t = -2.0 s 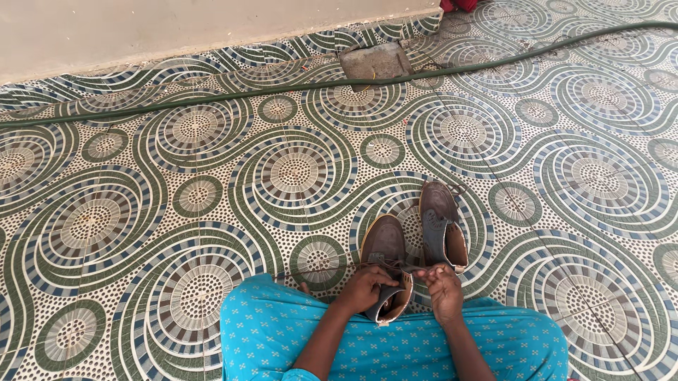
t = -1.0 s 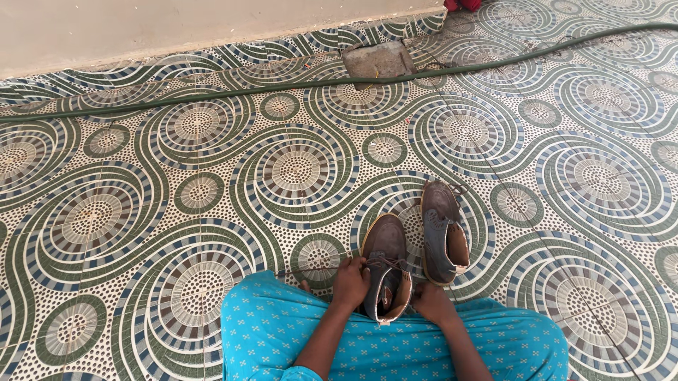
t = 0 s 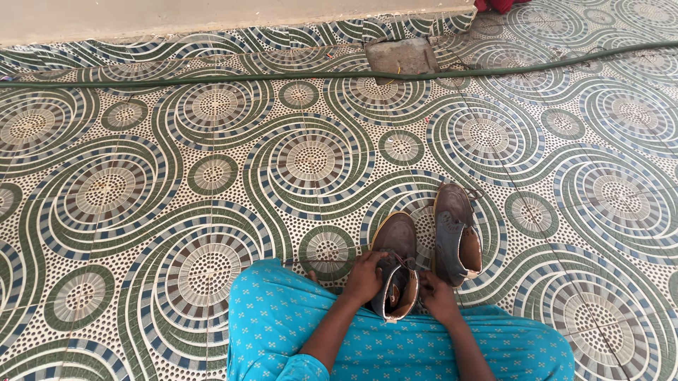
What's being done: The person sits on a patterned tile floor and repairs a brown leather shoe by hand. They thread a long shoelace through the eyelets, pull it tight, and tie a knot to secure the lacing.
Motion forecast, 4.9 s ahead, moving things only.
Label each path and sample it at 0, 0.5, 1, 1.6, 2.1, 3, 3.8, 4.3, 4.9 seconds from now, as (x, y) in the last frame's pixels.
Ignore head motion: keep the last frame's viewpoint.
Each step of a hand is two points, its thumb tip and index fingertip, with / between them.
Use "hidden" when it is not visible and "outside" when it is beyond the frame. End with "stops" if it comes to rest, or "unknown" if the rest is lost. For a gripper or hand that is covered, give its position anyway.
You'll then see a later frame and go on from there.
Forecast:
brown shoelace: (406, 264) (406, 263) (405, 262) (399, 262) (396, 262) (404, 263) (406, 262) (425, 272) (469, 273)
left hand: (377, 270)/(385, 254) (380, 270)/(387, 247) (377, 272)/(384, 255) (377, 266)/(374, 263) (371, 264)/(363, 264) (384, 270)/(383, 264) (381, 264)/(378, 259) (393, 276)/(390, 260) (378, 275)/(377, 273)
right hand: (420, 287)/(417, 274) (415, 284)/(414, 280) (418, 291)/(419, 285) (415, 299)/(416, 289) (421, 300)/(424, 297) (421, 289)/(419, 275) (424, 288)/(425, 280) (447, 281)/(449, 272) (551, 296)/(559, 281)

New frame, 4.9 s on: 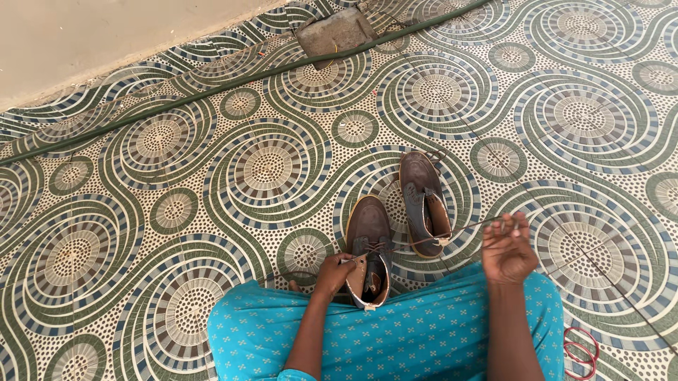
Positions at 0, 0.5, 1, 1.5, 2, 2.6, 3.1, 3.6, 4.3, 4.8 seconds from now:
brown shoelace: (434, 236) (416, 244) (436, 242) (439, 244) (427, 245) (437, 239) (431, 232) (381, 228) (376, 240) (377, 241)
left hand: (354, 262)/(354, 260) (354, 261)/(356, 258) (355, 261)/(356, 257) (364, 260)/(358, 258) (355, 258)/(350, 257) (362, 259)/(356, 256) (364, 259)/(359, 257) (365, 255)/(362, 253) stops
right hand: (515, 235)/(520, 218) (592, 251)/(611, 244) (500, 241)/(505, 231) (493, 234)/(488, 235) (480, 237)/(488, 228) (524, 225)/(526, 213) (461, 209)/(469, 198) (373, 240)/(371, 233) (376, 246)/(376, 241) (377, 245)/(378, 242)

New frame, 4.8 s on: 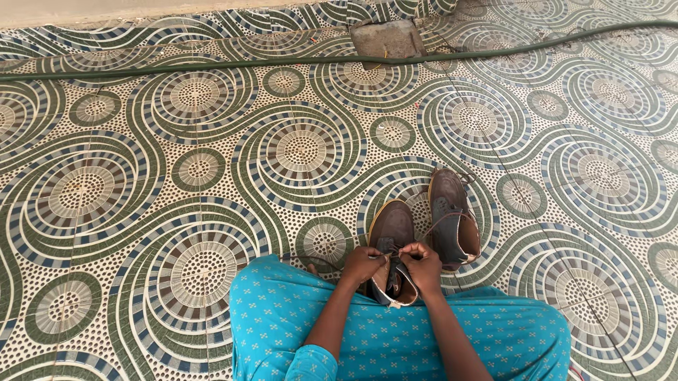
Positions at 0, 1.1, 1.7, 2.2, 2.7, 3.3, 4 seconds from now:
brown shoelace: (403, 250) (396, 254) (396, 254) (396, 254) (397, 252) (396, 249) (386, 249)
left hand: (386, 259)/(381, 259) (388, 257)/(382, 258) (387, 258)/(383, 258) (381, 243)/(383, 260) (381, 258)/(385, 252) (383, 261)/(389, 254) (368, 245)/(365, 247)
right hand: (402, 253)/(403, 251) (401, 257)/(400, 254) (400, 261)/(399, 258) (399, 259)/(401, 253) (397, 259)/(399, 254) (404, 272)/(404, 253) (402, 276)/(403, 256)

